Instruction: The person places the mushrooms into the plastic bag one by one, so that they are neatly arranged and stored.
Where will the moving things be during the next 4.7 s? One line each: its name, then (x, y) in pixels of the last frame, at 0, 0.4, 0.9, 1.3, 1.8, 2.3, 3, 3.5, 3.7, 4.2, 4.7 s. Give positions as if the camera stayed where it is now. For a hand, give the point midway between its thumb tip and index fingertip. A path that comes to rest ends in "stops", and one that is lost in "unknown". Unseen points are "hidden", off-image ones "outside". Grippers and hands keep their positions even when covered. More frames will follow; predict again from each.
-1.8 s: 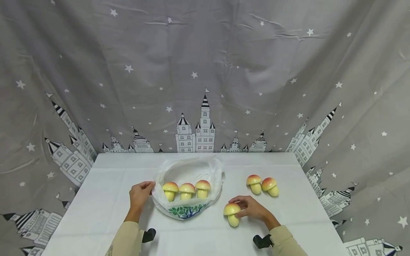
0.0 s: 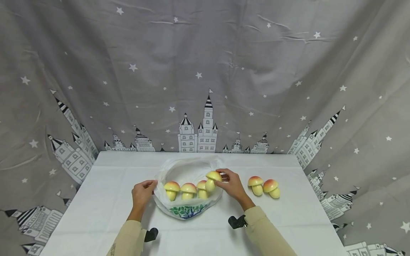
yellow toy mushroom with red-tinged cap: (212, 180) (206, 176) (194, 172) (189, 172) (184, 174) (183, 173) (178, 173) stops
right hand: (207, 176) (201, 170) (189, 168) (184, 167) (179, 169) (178, 169) (173, 170) (171, 171) (173, 171) (185, 167) (203, 168)

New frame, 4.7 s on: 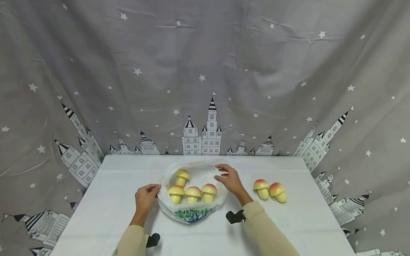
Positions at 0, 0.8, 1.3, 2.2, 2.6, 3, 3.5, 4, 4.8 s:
yellow toy mushroom with red-tinged cap: (261, 188) (261, 188) (261, 188) (255, 191) (253, 192) (253, 193) (251, 192) (251, 192) (247, 188)
right hand: (207, 171) (239, 175) (248, 178) (246, 186) (244, 186) (245, 187) (246, 188) (245, 188) (241, 184)

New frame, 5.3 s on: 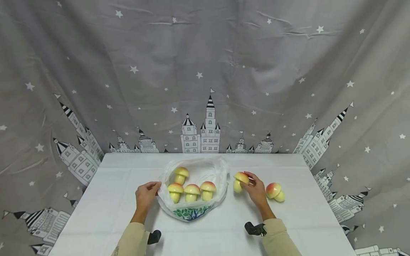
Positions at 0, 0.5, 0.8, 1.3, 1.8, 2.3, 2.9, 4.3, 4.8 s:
yellow toy mushroom with red-tinged cap: (240, 181) (231, 175) (226, 173) (219, 170) (210, 169) (204, 171) (198, 173) (195, 175) (195, 176)
right hand: (234, 177) (225, 171) (221, 168) (214, 166) (204, 165) (198, 166) (193, 169) (190, 169) (196, 164)

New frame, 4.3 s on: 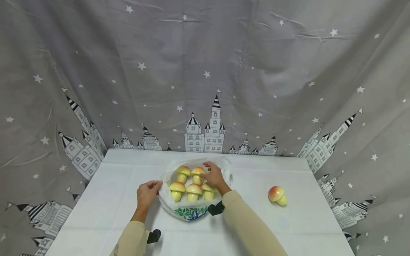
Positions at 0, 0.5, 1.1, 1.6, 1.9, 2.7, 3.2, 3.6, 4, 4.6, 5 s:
yellow toy mushroom with red-tinged cap: (277, 195) (277, 195) (277, 195) (277, 195) (277, 195) (278, 197) (275, 199) (275, 200) (270, 200) (257, 194) (252, 189)
right hand: (194, 168) (200, 164) (227, 166) (255, 175) (263, 183) (270, 193) (269, 194) (269, 195) (265, 194) (252, 188) (246, 185)

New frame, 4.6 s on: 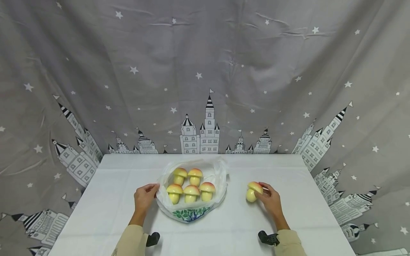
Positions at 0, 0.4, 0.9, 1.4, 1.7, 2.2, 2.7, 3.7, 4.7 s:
yellow toy mushroom with red-tinged cap: (254, 191) (248, 187) (240, 182) (233, 173) (228, 171) (218, 169) (214, 170) (210, 174) (208, 174)
right hand: (249, 186) (243, 183) (234, 177) (227, 170) (222, 167) (212, 165) (208, 166) (204, 169) (206, 170)

